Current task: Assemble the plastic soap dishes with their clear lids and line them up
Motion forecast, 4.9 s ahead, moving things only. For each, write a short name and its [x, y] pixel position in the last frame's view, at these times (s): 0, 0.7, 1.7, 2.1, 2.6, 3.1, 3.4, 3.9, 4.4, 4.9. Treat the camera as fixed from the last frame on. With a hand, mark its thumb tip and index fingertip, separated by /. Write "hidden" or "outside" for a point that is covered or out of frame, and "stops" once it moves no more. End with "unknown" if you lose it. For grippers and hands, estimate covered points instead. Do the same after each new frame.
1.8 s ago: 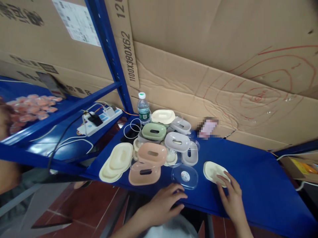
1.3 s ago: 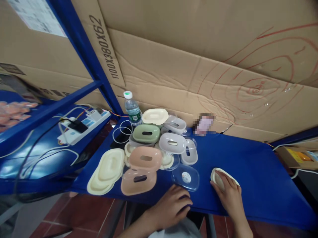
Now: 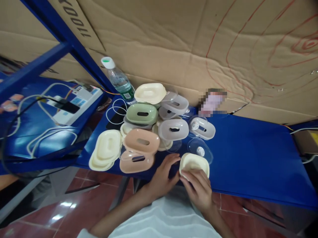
cream soap dish base: [194, 166] [184, 175] [183, 173] [181, 171] [179, 168] [179, 166] [178, 166] [179, 165] [180, 165] hidden
grey slotted soap tray: [174, 130] [174, 130] [181, 168] [179, 169] [178, 168] [178, 166] [178, 167] [178, 165] stops
clear lid with sticker: [200, 151] [200, 151] [200, 151] [200, 151] [200, 151] [200, 151] [199, 148] [200, 148] [190, 159] [181, 164]
left hand: [178, 172]/[181, 161] [174, 188]/[174, 176] [168, 181]/[174, 171] [167, 181]/[173, 174] [167, 179]/[172, 171] [168, 177]/[173, 168] [171, 178]/[173, 169] [172, 177]/[173, 168] [175, 177]/[170, 156] [174, 176]/[169, 155]
right hand: [185, 178]/[181, 173] [197, 164]/[193, 157] [193, 190]/[187, 185] [189, 186]/[185, 183] [189, 182]/[184, 179] [189, 180]/[184, 176] [202, 157]/[200, 149] [201, 145]/[202, 134] [196, 173]/[193, 159] [186, 178]/[181, 168]

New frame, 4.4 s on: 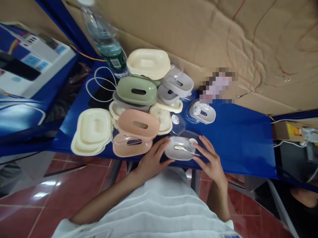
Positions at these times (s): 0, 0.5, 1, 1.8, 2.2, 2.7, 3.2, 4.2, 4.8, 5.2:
grey slotted soap tray: [180, 148] [179, 148] [218, 137] [233, 121] stops
clear lid with sticker: [190, 143] [181, 147] [219, 135] [235, 120] stops
grey slotted soap tray: [204, 112] [204, 112] [204, 112] [204, 112] [199, 135] [185, 157] [175, 155] [173, 150] [190, 155] [184, 150]
cream soap dish base: [162, 120] [162, 120] [162, 120] [162, 120] [162, 120] [162, 120] [162, 120] [197, 147] [187, 169] [183, 151]
left hand: [173, 159]/[170, 140] [172, 158]/[169, 138] [170, 154]/[173, 143] [168, 152]/[171, 146] [169, 158]/[175, 153] [173, 165]/[178, 162] [161, 165]/[166, 162] [161, 163]/[167, 158] [173, 165]/[181, 160] [168, 161]/[175, 156]
right hand: [194, 155]/[193, 143] [183, 159]/[180, 151] [219, 149]/[226, 139] [202, 126]/[207, 114] [201, 148]/[199, 140] [181, 147]/[177, 137] [173, 139]/[169, 132] [211, 160]/[209, 159] [202, 175]/[194, 172] [194, 163]/[201, 149]

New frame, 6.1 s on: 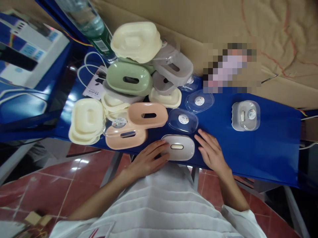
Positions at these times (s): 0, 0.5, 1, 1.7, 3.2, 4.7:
grey slotted soap tray: [178, 147] [177, 144] [180, 139] [184, 138] [238, 122] [238, 122]
clear lid with sticker: [183, 121] [191, 127] [181, 139] [186, 137] [242, 121] [242, 121]
clear lid with sticker: [199, 102] [199, 102] [199, 102] [199, 102] [200, 104] [196, 110]
left hand: [166, 159]/[168, 156] [168, 155]/[166, 141] [173, 151]/[169, 128] [174, 148]/[174, 128] [167, 160]/[176, 156] [103, 88]/[85, 77]
right hand: [198, 148]/[195, 136] [196, 142]/[198, 126] [190, 152]/[186, 140] [193, 149]/[192, 135] [190, 122]/[192, 107] [167, 131]/[163, 116]

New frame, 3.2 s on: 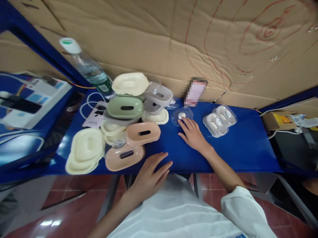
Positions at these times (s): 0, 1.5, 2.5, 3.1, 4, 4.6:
peach slotted soap tray: [144, 133] [142, 135] [146, 138] [148, 137] [150, 131] [150, 132]
peach slotted soap tray: [125, 155] [125, 155] [123, 157] [126, 156] [150, 152] [148, 154]
left hand: [165, 170]/[172, 163] [99, 119]/[81, 114] [119, 170]/[118, 168] [126, 169]/[128, 164] [128, 163]/[130, 157] [97, 157]/[86, 152]
right hand: [178, 133]/[176, 120] [160, 144]/[155, 131] [159, 147]/[155, 144] [159, 147]/[156, 145] [162, 140]/[158, 133] [156, 152]/[150, 148]

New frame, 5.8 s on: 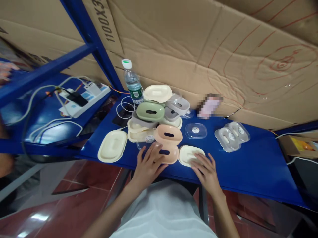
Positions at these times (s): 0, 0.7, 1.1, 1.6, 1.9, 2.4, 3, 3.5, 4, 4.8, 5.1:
clear lid with sticker: [196, 131] [196, 131] [196, 131] [196, 131] [196, 131] [196, 131] [195, 127] [186, 143] [186, 144] [188, 145] [189, 146]
peach slotted soap tray: [168, 135] [178, 140] [195, 154] [189, 151] [186, 147] [183, 143] [183, 143] [186, 144] [187, 145] [188, 147] [189, 147]
peach slotted soap tray: [165, 153] [149, 151] stops
cream soap dish base: [192, 156] [186, 156] [193, 156] [189, 152] [187, 147] [184, 143] [183, 144] hidden hidden hidden hidden
left hand: [167, 163]/[165, 158] [149, 163]/[149, 160] [184, 169]/[188, 160] [179, 161]/[184, 154] [177, 158]/[184, 151] [177, 153]/[181, 147] [178, 154]/[180, 147] [180, 154]/[177, 139] [181, 155]/[181, 142] stops
right hand: [194, 166]/[191, 161] [186, 153]/[182, 145] [202, 169]/[198, 160] [197, 164]/[191, 157] [195, 158]/[188, 152] [194, 154]/[187, 148] [200, 136]/[198, 127] [197, 156]/[190, 148] [197, 159]/[192, 151] [227, 142]/[234, 130] [232, 145]/[235, 133]

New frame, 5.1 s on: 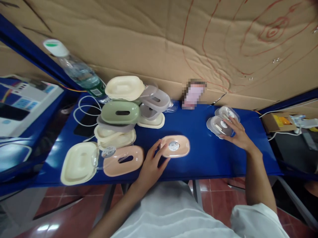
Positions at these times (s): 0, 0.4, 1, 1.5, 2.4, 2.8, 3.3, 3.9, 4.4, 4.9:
grey slotted soap tray: [229, 116] [231, 118] [243, 120] stops
clear lid with sticker: [230, 115] [232, 117] [244, 119] stops
grey slotted soap tray: [219, 127] [219, 126] [224, 118] [229, 118] stops
clear lid with sticker: [222, 125] [221, 124] [226, 117] [231, 116] stops
clear lid with sticker: [174, 146] [175, 146] [175, 146] [201, 124] [216, 113] stops
peach slotted soap tray: [174, 147] [176, 146] [176, 147] [200, 125] [215, 114] stops
peach slotted soap tray: [124, 161] [124, 161] [124, 161] [124, 161] [128, 160] [145, 156] [154, 157] [151, 153] [151, 152] [153, 147]
clear lid with sticker: [108, 153] [108, 153] [108, 153] [108, 153] [108, 153] [140, 145] [166, 139] [177, 135] stops
cream soap dish base: [80, 163] [80, 163] [80, 163] [80, 163] [80, 163] [80, 163] [80, 163] [80, 163] [82, 165] [134, 171]
left hand: [166, 157]/[167, 144] [167, 157]/[168, 144] [167, 158]/[167, 143] [165, 157]/[168, 148] [133, 171]/[132, 164] [146, 170]/[151, 164] [154, 171]/[158, 168] [154, 165]/[156, 157] [96, 173]/[90, 165] [132, 184]/[127, 170]
right hand: [220, 133]/[223, 121] [218, 132]/[224, 120] [210, 126]/[220, 111] [195, 135]/[204, 122] [207, 121]/[218, 111] [188, 136]/[187, 124] [172, 150]/[166, 138] [180, 146]/[177, 135] [167, 167]/[160, 156] [161, 162]/[155, 152]

